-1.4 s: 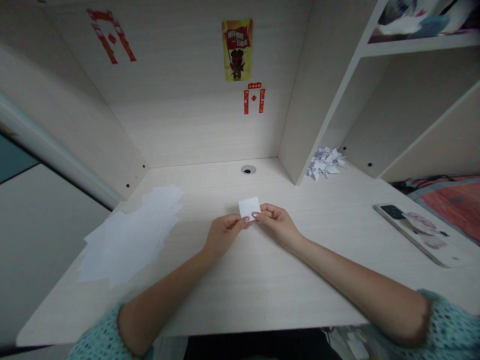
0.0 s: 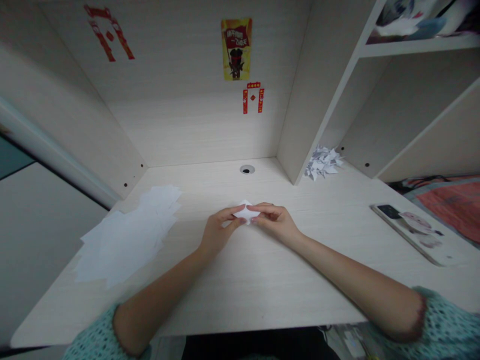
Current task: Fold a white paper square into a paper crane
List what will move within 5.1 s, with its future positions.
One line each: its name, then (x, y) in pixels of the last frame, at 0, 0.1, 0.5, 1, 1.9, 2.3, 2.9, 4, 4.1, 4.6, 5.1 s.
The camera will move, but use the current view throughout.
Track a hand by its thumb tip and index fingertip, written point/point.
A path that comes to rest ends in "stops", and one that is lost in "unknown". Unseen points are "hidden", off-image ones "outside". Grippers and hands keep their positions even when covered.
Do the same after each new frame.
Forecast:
left hand: (244, 220)/(245, 207) (245, 220)/(245, 207) (246, 221)/(245, 208) (247, 222)/(245, 208) (244, 218)/(242, 216) (244, 216)/(243, 219) (248, 220)/(244, 213) stops
right hand: (253, 221)/(248, 209) (254, 220)/(249, 209) (253, 219)/(250, 212) (254, 215)/(251, 210) stops

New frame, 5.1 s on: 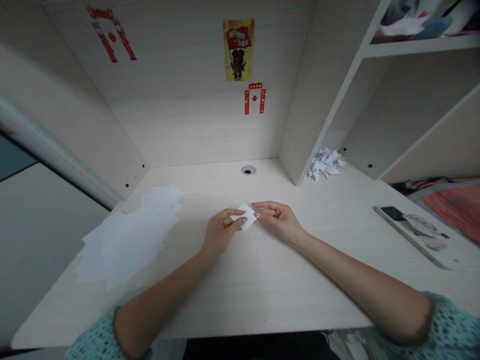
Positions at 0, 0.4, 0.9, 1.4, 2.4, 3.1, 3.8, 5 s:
right hand: (258, 215)/(252, 207) (255, 219)/(252, 209) (253, 221)/(251, 215) (254, 221)/(251, 212) (253, 221)/(253, 208) (256, 217)/(250, 214) (255, 223)/(255, 218) (253, 222)/(255, 221)

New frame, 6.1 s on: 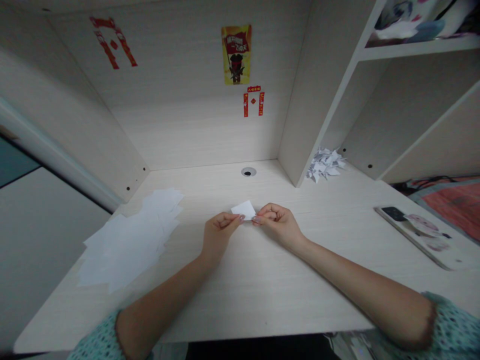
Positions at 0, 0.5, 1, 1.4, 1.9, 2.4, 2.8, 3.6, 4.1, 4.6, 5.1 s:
left hand: (244, 219)/(242, 219) (243, 219)/(235, 217) (242, 217)/(230, 212) (246, 220)/(234, 209) (248, 222)/(241, 217) (246, 220)/(242, 211) (244, 218)/(238, 205) (247, 223)/(244, 207) (242, 221)/(245, 214) stops
right hand: (255, 219)/(258, 219) (254, 219)/(259, 220) (254, 220)/(257, 216) (252, 225)/(252, 218) (252, 223)/(260, 224) (252, 224)/(264, 226) (254, 222)/(258, 221) (259, 216)/(251, 209) (254, 227)/(250, 215) (255, 220)/(254, 219) (256, 219)/(254, 218)

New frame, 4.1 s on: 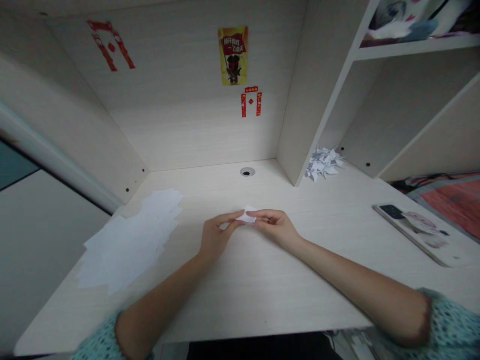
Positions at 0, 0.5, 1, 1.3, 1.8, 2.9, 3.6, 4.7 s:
left hand: (241, 221)/(244, 214) (243, 222)/(245, 216) (245, 222)/(245, 214) (244, 220)/(241, 209) (243, 219)/(243, 210) (250, 225)/(251, 221) (249, 223)/(250, 224) (251, 229)/(246, 216)
right hand: (253, 226)/(249, 215) (254, 220)/(253, 219) (254, 219)/(253, 218) (254, 219)/(252, 217) (254, 218)/(252, 216) (252, 221)/(253, 220) (254, 216)/(256, 212) (250, 222)/(252, 230)

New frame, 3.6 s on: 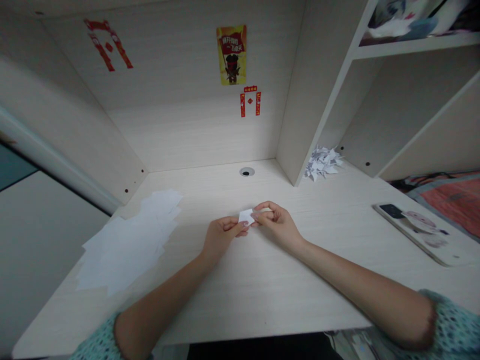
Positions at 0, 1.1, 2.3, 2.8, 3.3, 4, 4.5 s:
folded white origami paper: (246, 218) (250, 223) (253, 221) (255, 226) (251, 214) (249, 216) (249, 223)
left hand: (248, 223)/(249, 224) (250, 230)/(246, 216) (247, 228)/(245, 236) (250, 231)/(247, 240) (245, 223)/(245, 234) (248, 228)/(247, 241) (245, 223)/(245, 232)
right hand: (254, 217)/(255, 213) (250, 223)/(252, 230) (252, 219)/(250, 218) (254, 220)/(252, 228) (252, 222)/(252, 228) (255, 214)/(254, 225) (253, 219)/(255, 229)

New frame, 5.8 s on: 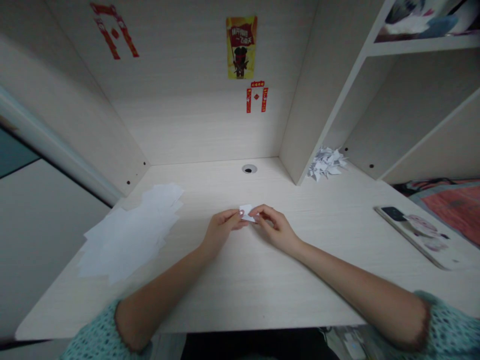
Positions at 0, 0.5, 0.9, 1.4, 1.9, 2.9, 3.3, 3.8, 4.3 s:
left hand: (245, 213)/(249, 215) (242, 210)/(246, 212) (244, 214)/(249, 213) (244, 214)/(249, 213) (242, 212)/(246, 211) (249, 220)/(244, 201) (251, 223)/(246, 202) (249, 222)/(246, 204) (245, 226)/(245, 203)
right hand: (257, 217)/(251, 217) (254, 221)/(250, 218) (253, 224)/(250, 222) (253, 224)/(249, 223) (254, 224)/(250, 223) (260, 222)/(256, 219) (264, 216)/(257, 212) (263, 213)/(266, 214) (255, 224)/(250, 210)

